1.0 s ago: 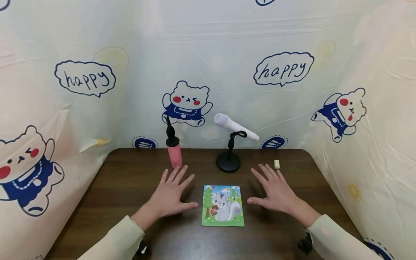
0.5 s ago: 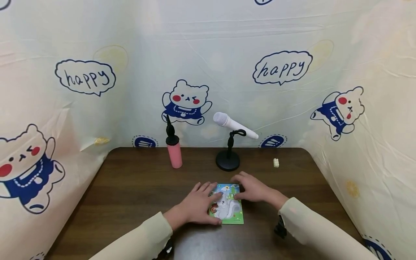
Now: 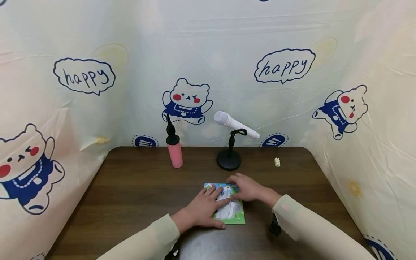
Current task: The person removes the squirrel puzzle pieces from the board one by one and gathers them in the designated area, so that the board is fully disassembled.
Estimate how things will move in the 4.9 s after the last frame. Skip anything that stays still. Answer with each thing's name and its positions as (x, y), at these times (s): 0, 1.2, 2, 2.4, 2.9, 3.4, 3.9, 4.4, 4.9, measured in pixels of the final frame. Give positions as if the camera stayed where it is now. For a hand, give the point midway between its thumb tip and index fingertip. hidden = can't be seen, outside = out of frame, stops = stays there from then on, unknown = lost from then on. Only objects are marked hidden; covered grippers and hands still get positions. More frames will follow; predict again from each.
green and blue corner puzzle piece: hidden hidden (235, 190) (235, 190) (234, 189) (233, 189) (233, 189) (236, 189) (250, 187)
right hand: (222, 191) (222, 193) (224, 193) (228, 190) (223, 192) (223, 192) (223, 194) (226, 189) (246, 183)

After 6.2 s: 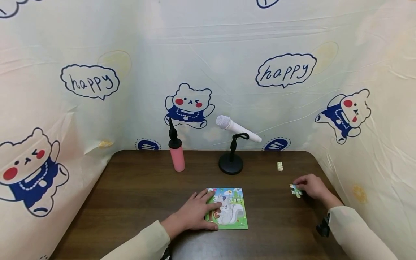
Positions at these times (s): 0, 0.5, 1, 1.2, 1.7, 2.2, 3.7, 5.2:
blue edge puzzle piece: (225, 194) (225, 194) (225, 194) (225, 194) (224, 193) (225, 193) (225, 193) (275, 190)
right hand: (290, 187) (288, 186) (245, 187) (231, 191) (220, 195) (219, 195) (220, 192) (273, 188)

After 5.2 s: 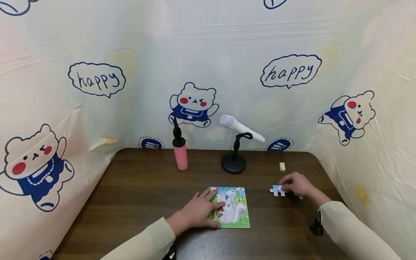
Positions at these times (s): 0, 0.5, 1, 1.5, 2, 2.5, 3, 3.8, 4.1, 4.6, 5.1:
green tree corner puzzle piece: hidden hidden hidden (215, 194) (215, 194) (215, 194) (215, 193) (216, 193) (229, 188) (256, 188) (259, 189)
left hand: (219, 215) (219, 216) (218, 216) (210, 214) stops
right hand: (275, 188) (277, 188) (276, 187) (246, 184) (216, 192) (212, 194) (212, 193) (213, 190) (225, 185) (252, 185) (255, 186)

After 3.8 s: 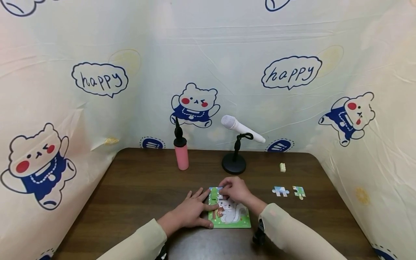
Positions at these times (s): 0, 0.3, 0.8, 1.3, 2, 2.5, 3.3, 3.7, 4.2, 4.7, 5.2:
green tree corner puzzle piece: (217, 193) (230, 188) (257, 188) (259, 189) stops
right hand: (214, 190) (226, 185) (253, 185) (256, 186) (256, 187) (254, 186) (229, 204) stops

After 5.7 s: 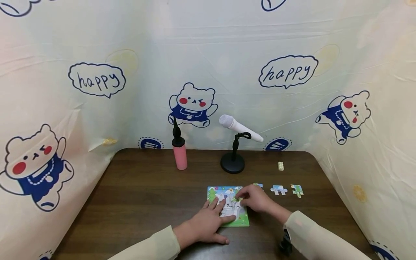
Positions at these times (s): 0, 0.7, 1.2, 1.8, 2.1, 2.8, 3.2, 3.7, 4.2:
green and white edge puzzle piece: (238, 204) (238, 204) (247, 200) (286, 200) (297, 204) (303, 208) stops
left hand: (228, 230) (228, 232) (227, 227) (212, 210) (212, 211) unknown
right hand: (232, 201) (233, 201) (244, 195) (283, 195) (295, 199) (300, 205) (300, 205) (300, 205) (270, 192)

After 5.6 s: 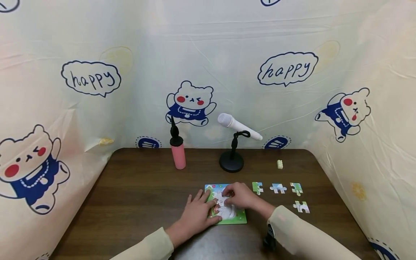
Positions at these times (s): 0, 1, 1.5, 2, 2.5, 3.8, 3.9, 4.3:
white squirrel puzzle piece: (224, 202) (224, 201) (229, 200) (263, 201) (283, 211) stops
left hand: (213, 211) (213, 211) (214, 210) (213, 211) (213, 212) (210, 208) (208, 205) (204, 198)
right hand: (217, 200) (217, 196) (224, 190) (258, 194) (276, 205) (275, 201) (272, 198) (237, 192)

